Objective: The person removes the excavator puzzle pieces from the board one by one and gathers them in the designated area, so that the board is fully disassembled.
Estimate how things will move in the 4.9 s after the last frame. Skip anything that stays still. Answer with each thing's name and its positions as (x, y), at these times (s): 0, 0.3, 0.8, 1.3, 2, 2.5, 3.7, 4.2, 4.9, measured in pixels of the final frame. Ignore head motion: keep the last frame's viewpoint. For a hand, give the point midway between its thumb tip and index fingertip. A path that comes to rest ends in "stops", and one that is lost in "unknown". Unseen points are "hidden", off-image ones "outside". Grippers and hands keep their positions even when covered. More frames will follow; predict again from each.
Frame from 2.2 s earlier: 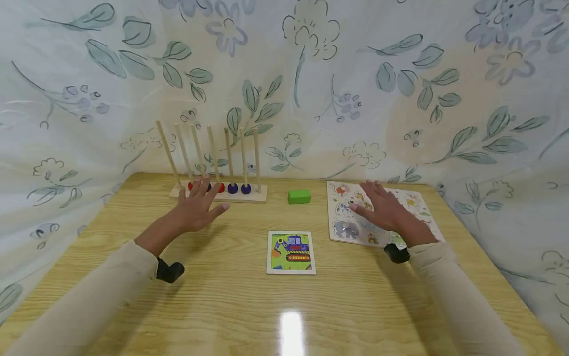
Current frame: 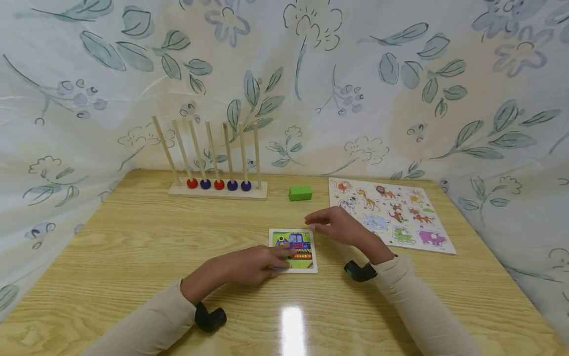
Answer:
white square excavator puzzle board: (293, 251) (292, 251) (290, 257) (290, 262) stops
puzzle piece with blue excavator cab: (293, 239) (293, 239) (291, 245) (290, 248) (290, 254) stops
green and blue corner puzzle piece: (305, 239) (305, 239) (304, 246) (304, 252) hidden hidden hidden hidden hidden
left hand: (287, 271) (286, 272) (283, 278) stops
right hand: (311, 224) (308, 227) (303, 229) (289, 240) (276, 246) stops

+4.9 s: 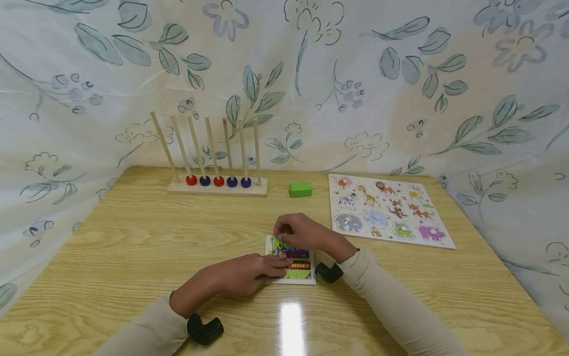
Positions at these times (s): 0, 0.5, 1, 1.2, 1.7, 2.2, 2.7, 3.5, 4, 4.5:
green puzzle piece with excavator arm: (279, 244) (281, 243) (283, 242) (289, 243) (306, 242) (319, 248) (323, 251) (324, 251) stops
right hand: (278, 238) (280, 239) (287, 236) (291, 235) (308, 232) (319, 238) (324, 243) (326, 244) (326, 237) (312, 236)

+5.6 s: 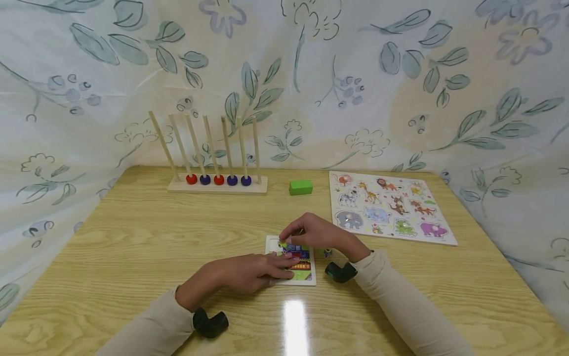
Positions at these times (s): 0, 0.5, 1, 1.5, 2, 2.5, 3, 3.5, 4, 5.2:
puzzle piece with blue excavator cab: (291, 247) (291, 247) (291, 247) (288, 246) (289, 247) (288, 244) (290, 244) (293, 242) (295, 245) (326, 244)
right hand: (285, 242) (283, 243) (282, 242) (280, 243) (282, 240) (283, 238) (288, 239) (292, 236) (294, 238) (324, 237)

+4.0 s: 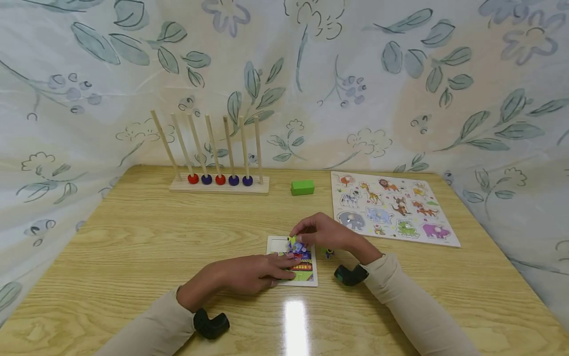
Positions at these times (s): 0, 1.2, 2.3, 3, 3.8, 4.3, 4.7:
puzzle piece with blue excavator cab: (297, 245) (328, 244) (343, 250) stops
right hand: (296, 238) (326, 238) (342, 245) (346, 240) (327, 238) (309, 240) (306, 241)

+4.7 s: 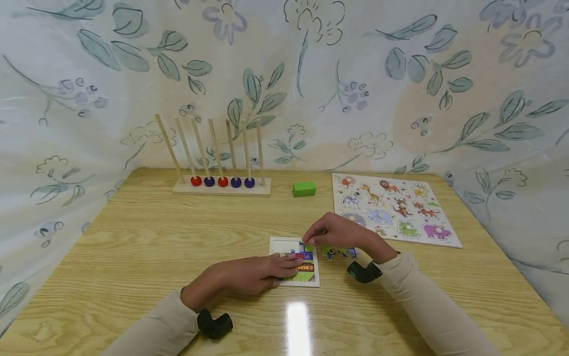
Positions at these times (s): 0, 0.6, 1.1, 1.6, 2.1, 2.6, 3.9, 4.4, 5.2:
green and blue corner puzzle piece: (307, 249) (307, 249) (307, 249) (306, 248) (306, 247) (307, 245) (317, 241) (338, 242) (358, 247)
right hand: (309, 242) (304, 245) (303, 245) (303, 245) (304, 242) (305, 242) (312, 235) (336, 236) (357, 240)

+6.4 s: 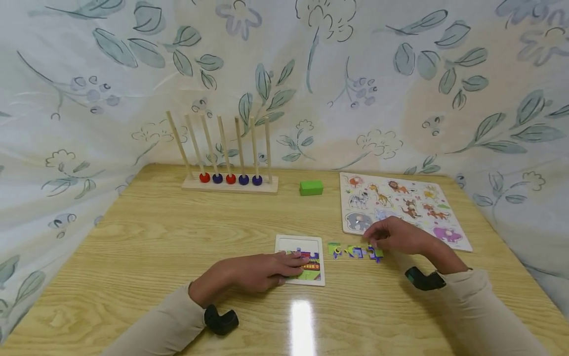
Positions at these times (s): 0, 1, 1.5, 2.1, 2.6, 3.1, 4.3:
right hand: (371, 243) (358, 237) (332, 238) (319, 239) (306, 249) (300, 251) (293, 250)

